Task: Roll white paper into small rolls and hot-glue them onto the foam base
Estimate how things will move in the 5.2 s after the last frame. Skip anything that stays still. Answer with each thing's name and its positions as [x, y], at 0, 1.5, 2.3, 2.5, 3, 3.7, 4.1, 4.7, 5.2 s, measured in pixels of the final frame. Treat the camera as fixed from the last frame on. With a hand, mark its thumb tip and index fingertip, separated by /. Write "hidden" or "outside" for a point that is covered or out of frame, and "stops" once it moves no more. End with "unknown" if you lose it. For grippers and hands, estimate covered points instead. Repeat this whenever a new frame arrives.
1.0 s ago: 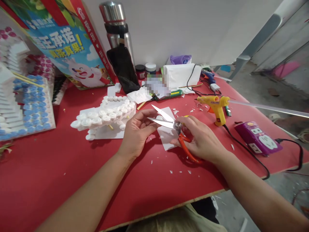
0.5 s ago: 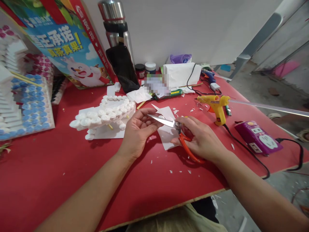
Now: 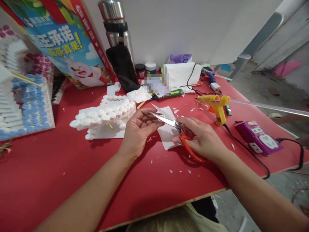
scissors with red and yellow handles: [182, 130] [195, 119] [200, 120] stops
white tissue paper sheet: [167, 133] [167, 133] [167, 133] [168, 122] [164, 119] [130, 75] [143, 82] [159, 95] [164, 97]
left hand: [163, 123]/[157, 113] [137, 107]/[133, 101] [147, 128]/[148, 127] [157, 126]/[158, 122] [151, 121]/[154, 123] [132, 110]/[135, 114] [136, 113]/[138, 122] [144, 117]/[143, 129] [147, 119]/[146, 131]
right hand: [175, 138]/[176, 124] [194, 122]/[198, 122] [170, 120]/[170, 118] [174, 113]/[173, 113] [179, 109]/[172, 108] [153, 137]/[159, 116] [154, 130]/[168, 112] [175, 164]/[170, 144] [252, 216]/[241, 200]

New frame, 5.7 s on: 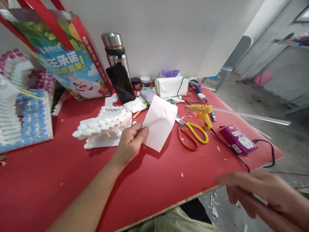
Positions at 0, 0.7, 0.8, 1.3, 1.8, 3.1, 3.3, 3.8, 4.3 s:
white tissue paper sheet: [159, 122] [152, 144] [151, 146] [158, 133] [159, 134] [161, 135] [161, 136] [161, 136] [165, 137]
left hand: [148, 129]/[146, 138] [151, 134]/[149, 140] [151, 134]/[149, 138] [149, 127]/[149, 128] [141, 124]/[146, 121] [143, 128]/[150, 123] [141, 128]/[150, 123] [148, 130]/[152, 127] [151, 130]/[152, 130]

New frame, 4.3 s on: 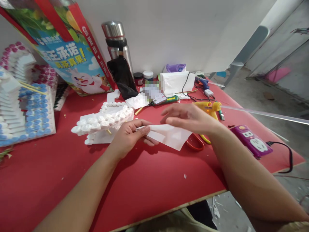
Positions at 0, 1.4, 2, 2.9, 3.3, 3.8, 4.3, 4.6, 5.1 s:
white tissue paper sheet: [168, 136] [177, 145] [177, 142] [183, 146] [182, 144] [185, 149] [182, 151] [181, 150] [181, 154]
left hand: [153, 127]/[154, 128] [156, 134]/[155, 134] [156, 131]/[155, 130] [151, 136]/[156, 134] [151, 128]/[153, 123] [156, 132]/[151, 143] [153, 132]/[151, 141] [152, 128]/[152, 139] [155, 130]/[153, 140]
right hand: [168, 121]/[163, 116] [159, 119]/[156, 127] [153, 132]/[162, 139] [157, 129]/[163, 133] [156, 127]/[161, 134] [157, 132]/[161, 136] [157, 131]/[161, 134] [158, 132]/[159, 135] [156, 130]/[161, 133]

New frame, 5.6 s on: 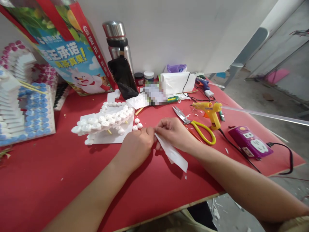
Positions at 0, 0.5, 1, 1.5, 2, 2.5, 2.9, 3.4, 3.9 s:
white tissue paper sheet: [172, 153] [171, 153] [169, 150] [167, 150] [169, 142] [179, 148] [170, 141] [168, 144] [168, 146]
left hand: [145, 135]/[148, 140] [152, 135]/[155, 136] [155, 127]/[161, 125] [152, 128]/[156, 133] [151, 127]/[154, 132] [153, 129]/[155, 135] [153, 126]/[156, 129] [152, 127]/[156, 131] [152, 131]/[153, 129]
right hand: [153, 130]/[158, 135] [156, 129]/[159, 130] [154, 125]/[156, 128] [152, 123]/[157, 129] [155, 123]/[155, 128] [155, 129]/[159, 130] [155, 121]/[154, 129] [155, 127]/[156, 128] [154, 129]/[157, 130]

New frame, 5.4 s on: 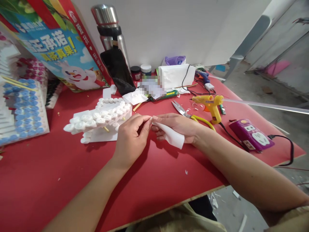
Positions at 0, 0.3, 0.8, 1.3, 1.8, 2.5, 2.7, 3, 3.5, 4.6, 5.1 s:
white tissue paper sheet: [171, 135] [165, 132] [165, 136] [165, 134] [164, 135] [168, 128] [167, 126] [171, 133] [166, 135] [165, 130] [164, 134]
right hand: [151, 118]/[154, 125] [148, 125]/[152, 125] [150, 121]/[161, 125] [155, 120]/[157, 123] [156, 115]/[158, 119] [155, 114]/[158, 123] [154, 113]/[157, 122] [151, 119]/[155, 125] [153, 121]/[161, 128] [155, 120]/[160, 125] [153, 120]/[157, 128]

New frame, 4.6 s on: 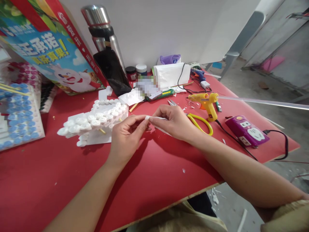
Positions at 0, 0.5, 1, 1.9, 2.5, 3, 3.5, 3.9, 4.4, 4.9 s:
white tissue paper sheet: [160, 130] [160, 134] [156, 127] [162, 128] [154, 120] [152, 118] [152, 120] [152, 121] [159, 125] [155, 119]
right hand: [151, 121]/[156, 125] [149, 121]/[153, 128] [152, 124]/[154, 128] [154, 113]/[148, 129] [147, 121]/[154, 130] [150, 121]/[152, 130] [152, 122]/[152, 129] [150, 115]/[152, 127] [151, 115]/[150, 124] [148, 120]/[155, 125]

